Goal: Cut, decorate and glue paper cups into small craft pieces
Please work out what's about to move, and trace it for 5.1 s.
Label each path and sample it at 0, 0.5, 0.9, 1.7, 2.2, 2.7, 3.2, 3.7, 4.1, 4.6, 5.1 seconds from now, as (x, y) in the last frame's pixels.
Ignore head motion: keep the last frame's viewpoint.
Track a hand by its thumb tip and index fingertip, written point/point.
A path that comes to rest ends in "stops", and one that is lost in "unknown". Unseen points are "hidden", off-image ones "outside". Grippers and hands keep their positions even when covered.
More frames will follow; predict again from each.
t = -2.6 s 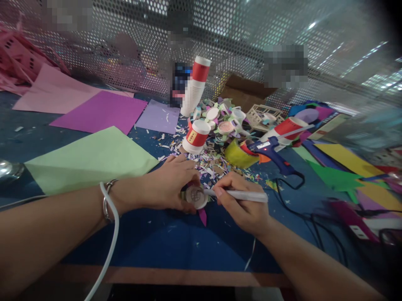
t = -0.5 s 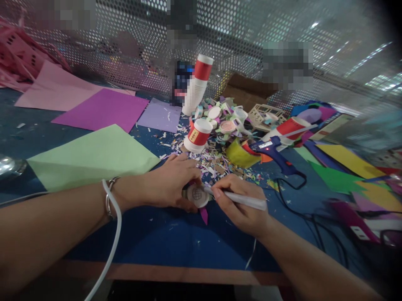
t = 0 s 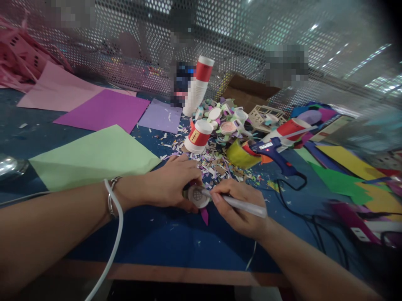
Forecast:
white pen: (233, 202) (228, 201) (231, 201) (234, 196) (234, 197) (237, 189) (238, 189) (243, 186) (243, 188) (241, 190) (247, 190)
right hand: (216, 194)/(213, 199) (210, 193)/(207, 196) (216, 194)/(213, 202) (215, 190)/(215, 199) (216, 192)/(216, 201) (220, 185)/(220, 194) (222, 186)/(224, 197) (226, 180)/(227, 193) (225, 182)/(225, 193) (223, 184)/(224, 196) (227, 182)/(228, 195)

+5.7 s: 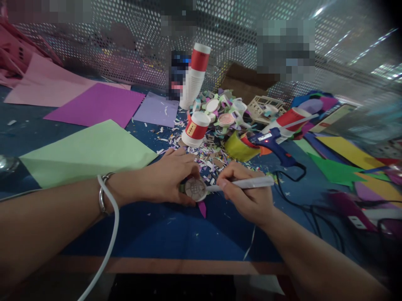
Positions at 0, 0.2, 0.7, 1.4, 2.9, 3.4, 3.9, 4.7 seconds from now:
white pen: (240, 185) (241, 184) (240, 181) (240, 187) (235, 193) (236, 190) (229, 191) (228, 189)
right hand: (222, 177)/(223, 190) (222, 177)/(222, 189) (220, 176)/(221, 187) (220, 181)/(222, 194) (216, 186)/(217, 198) (217, 184)/(218, 197) (209, 185)/(209, 194) (210, 183)/(210, 192)

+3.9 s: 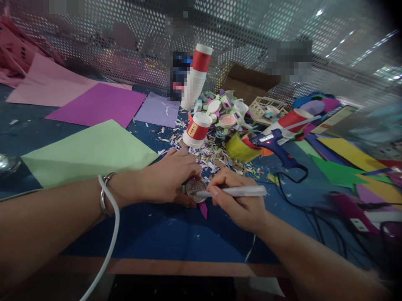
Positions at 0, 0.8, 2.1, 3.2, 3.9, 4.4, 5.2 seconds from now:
white pen: (231, 192) (230, 190) (230, 186) (237, 185) (238, 184) (235, 184) (250, 175)
round paper cup base with purple strap (paper watch): (197, 191) (197, 191) (197, 191) (197, 191) (197, 191) (197, 191) (201, 175)
left hand: (197, 205)/(194, 183) (197, 204)/(194, 183) (197, 204)/(194, 182) (194, 205)/(196, 181) (195, 205)/(196, 182) (194, 204)/(195, 182) (197, 181)/(200, 166)
right hand: (211, 186)/(211, 195) (211, 184)/(211, 194) (210, 180)/(210, 188) (218, 176)/(217, 186) (221, 176)/(221, 188) (218, 175)/(217, 186) (228, 166)/(224, 161)

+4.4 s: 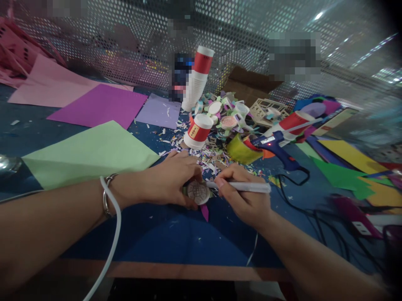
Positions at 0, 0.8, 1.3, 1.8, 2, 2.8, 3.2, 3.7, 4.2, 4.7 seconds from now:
white pen: (238, 186) (254, 178) (239, 175) (246, 178) (245, 178) (208, 190) stops
round paper cup base with purple strap (paper watch): (199, 193) (203, 177) (206, 179) (213, 179) (209, 177) (194, 147) (201, 155) stops
left hand: (196, 206)/(197, 184) (199, 183)/(202, 168) (198, 180)/(206, 171) (210, 179)/(210, 143) (206, 174)/(206, 147) (193, 149)/(182, 133) (203, 158)/(192, 140) (206, 160)/(193, 140) (207, 160)/(193, 142) (205, 158)/(192, 144)
right hand: (220, 178)/(219, 189) (230, 169)/(227, 163) (216, 181)/(221, 164) (221, 178)/(224, 167) (220, 178)/(224, 166) (217, 181)/(206, 175) (219, 169)/(218, 166) (220, 170)/(221, 172) (220, 172)/(223, 176) (220, 171)/(223, 175)

